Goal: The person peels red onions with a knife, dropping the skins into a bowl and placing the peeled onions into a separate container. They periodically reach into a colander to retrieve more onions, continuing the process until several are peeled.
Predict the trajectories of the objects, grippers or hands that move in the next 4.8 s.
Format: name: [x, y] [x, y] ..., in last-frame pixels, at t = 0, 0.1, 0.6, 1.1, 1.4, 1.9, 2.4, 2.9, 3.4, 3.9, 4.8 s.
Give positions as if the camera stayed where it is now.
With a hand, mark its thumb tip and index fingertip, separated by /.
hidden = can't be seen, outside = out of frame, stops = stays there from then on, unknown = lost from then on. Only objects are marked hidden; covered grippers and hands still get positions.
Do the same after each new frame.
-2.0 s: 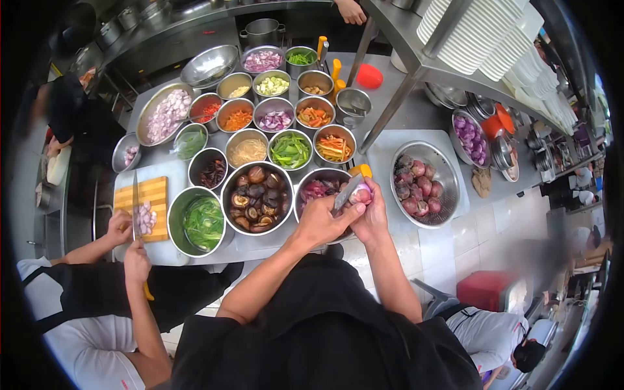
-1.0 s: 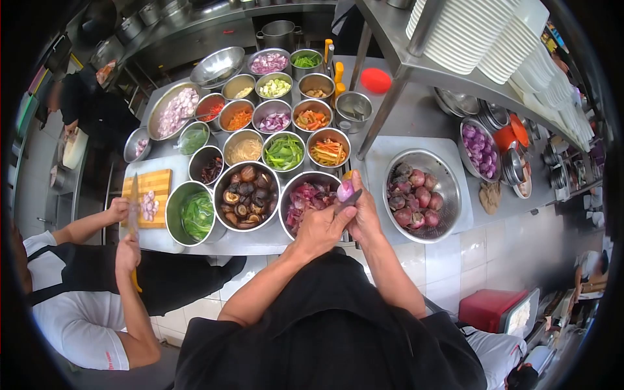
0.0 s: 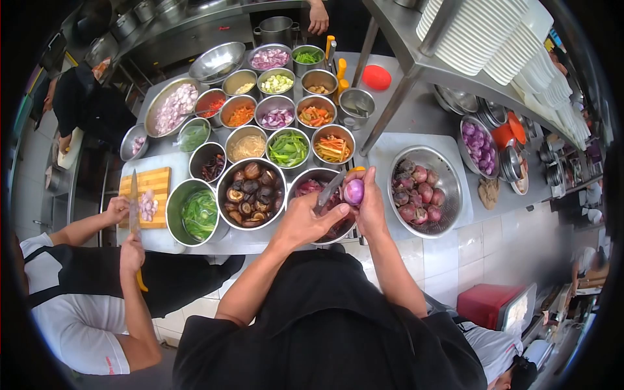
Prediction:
small paring knife: [329, 191] [333, 189] [317, 180] [322, 188] [332, 194] [336, 197] [339, 196] [338, 191] [328, 182] [326, 183] [318, 188]
red onion: [354, 192] [352, 190] [358, 195] [355, 190] [354, 193] [362, 190] [356, 193] [347, 192] [342, 184] [341, 187] [384, 190]
left hand: [342, 210]/[329, 201] [349, 206]/[331, 201] [323, 192]/[318, 185] [326, 204]/[320, 199] [350, 213]/[340, 203] [349, 215]/[338, 209] [347, 213]/[338, 209] [344, 195]/[338, 209] [337, 186]/[336, 201] [332, 189]/[331, 201] [330, 196]/[305, 207]
right hand: [374, 166]/[348, 179] [369, 168]/[348, 178] [373, 170]/[352, 178] [369, 172]/[347, 179] [368, 171]/[348, 182] [376, 173]/[355, 176] [367, 170]/[346, 178] [359, 176]/[339, 176] [355, 178]/[342, 169] [348, 180]/[343, 173] [401, 174]/[385, 178]

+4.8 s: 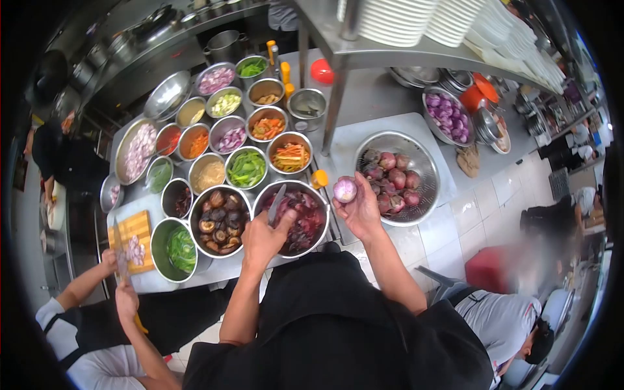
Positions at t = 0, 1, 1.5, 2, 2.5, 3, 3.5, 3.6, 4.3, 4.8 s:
small paring knife: [277, 204] [283, 202] [287, 198] [270, 210] [290, 208] [293, 210] [292, 214] [294, 215] [290, 223] [279, 204]
red onion: [345, 190] [457, 132] hidden hidden hidden hidden hidden hidden hidden hidden
red onion: hidden hidden hidden [392, 168] [345, 183] [312, 209] [301, 220] [300, 223] [302, 217] [298, 209]
left hand: [289, 210]/[271, 225] [293, 202]/[285, 218] [296, 213]/[280, 206] [283, 219]/[272, 223] [308, 216]/[297, 226] [316, 233]/[290, 229] [312, 238]/[284, 225] [312, 239]/[281, 225] [307, 229]/[288, 229] [287, 207]/[290, 211]
right hand: [359, 170]/[344, 178] [453, 129]/[457, 126] [379, 161]/[386, 142] [386, 143]/[379, 148] [357, 162]/[335, 166] [319, 180]/[304, 196] [305, 198]/[292, 211] [302, 200]/[291, 213] [298, 197]/[289, 209] [301, 195]/[292, 198]

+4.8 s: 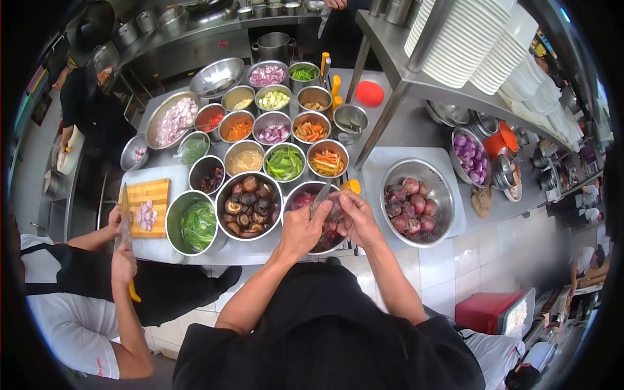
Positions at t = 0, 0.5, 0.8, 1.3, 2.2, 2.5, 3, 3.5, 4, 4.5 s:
small paring knife: [320, 198] [321, 207] [313, 205] [314, 204] [328, 208] [332, 205] [336, 204] [338, 205] [320, 195] [326, 201]
red onion: [336, 206] [351, 201] [351, 200] [351, 205] [335, 216] [337, 211] [341, 208] [339, 207] [333, 198] [338, 196]
left hand: [329, 202]/[326, 208] [328, 212]/[316, 221] [320, 210]/[300, 221] [321, 223]/[302, 217] [341, 230]/[314, 219] [342, 225]/[325, 220] [345, 222]/[324, 218] [340, 215]/[324, 215] [326, 205]/[318, 216] [328, 207]/[324, 212]
right hand: [343, 194]/[332, 196] [364, 178]/[343, 190] [365, 181]/[343, 184] [362, 183]/[343, 195] [344, 196]/[332, 200] [348, 192]/[331, 200] [348, 188]/[331, 197] [346, 186]/[329, 195] [336, 189]/[324, 188] [334, 183]/[337, 186]

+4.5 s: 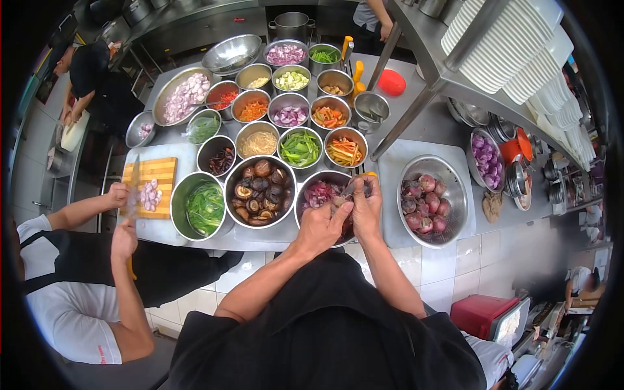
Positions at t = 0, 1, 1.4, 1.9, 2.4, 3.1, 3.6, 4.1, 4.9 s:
small paring knife: [345, 194] [333, 192] [331, 188] [341, 198] [346, 203] [343, 193] [359, 208] [338, 202] [328, 191]
red onion: [358, 190] [369, 197] [369, 199] [364, 197] [360, 198] [353, 195] [362, 190] [382, 197] [370, 199]
left hand: [347, 201]/[341, 205] [330, 196]/[309, 204] [342, 207]/[313, 201] [355, 215]/[329, 214] [359, 216]/[335, 216] [350, 198]/[343, 207] [363, 213]/[354, 218] [345, 207]/[323, 212] [328, 208]/[316, 204]
right hand: [355, 176]/[356, 179] [378, 177]/[360, 185] [380, 176]/[361, 190] [377, 178]/[355, 182] [374, 178]/[350, 182] [364, 181]/[344, 181] [378, 178]/[365, 179] [399, 181]/[384, 186] [380, 179]/[366, 184]

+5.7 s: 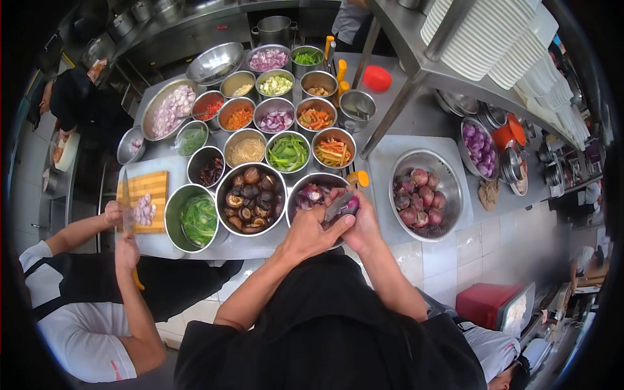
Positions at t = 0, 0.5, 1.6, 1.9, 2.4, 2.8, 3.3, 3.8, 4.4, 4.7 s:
small paring knife: [336, 206] [338, 200] [319, 201] [323, 197] [329, 202] [336, 205] [337, 204] [349, 217] [315, 202] [314, 199]
left hand: [349, 218]/[332, 211] [343, 205]/[337, 207] [324, 205]/[310, 219] [319, 203]/[305, 219] [343, 216]/[325, 215] [351, 220]/[334, 214] [345, 211]/[333, 211] [353, 222]/[345, 230] [320, 212]/[303, 218] [321, 215]/[304, 208]
right hand: [350, 185]/[335, 193] [353, 183]/[336, 190] [376, 177]/[356, 185] [371, 176]/[353, 187] [367, 177]/[348, 184] [360, 178]/[340, 188] [358, 179]/[337, 191] [374, 180]/[348, 187] [369, 176]/[352, 183] [366, 177]/[346, 185]

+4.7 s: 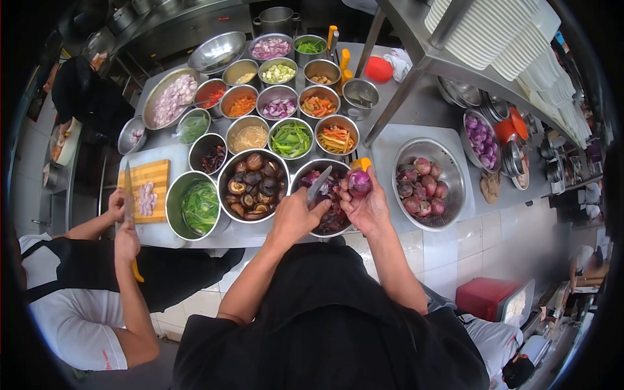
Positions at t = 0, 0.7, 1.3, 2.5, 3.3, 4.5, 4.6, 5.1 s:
small paring knife: [318, 185] [340, 193] [340, 183] [315, 185] [341, 195] [317, 183] [316, 183] [322, 178]
red onion: [359, 182] [351, 191] [347, 187] [359, 183] [353, 191] [372, 190] [385, 192] [459, 167]
left hand: [324, 201]/[307, 195] [353, 204]/[340, 201] [342, 191]/[338, 200] [322, 202]/[310, 200] [354, 204]/[339, 209] [324, 194]/[307, 200] [326, 200]/[305, 200] [339, 189]/[313, 194]
right hand: [370, 164]/[350, 171] [356, 171]/[339, 179] [361, 167]/[338, 176] [365, 163]/[351, 177] [353, 172]/[343, 178] [385, 170]/[373, 177] [396, 173]/[389, 181] [463, 156]/[463, 158]

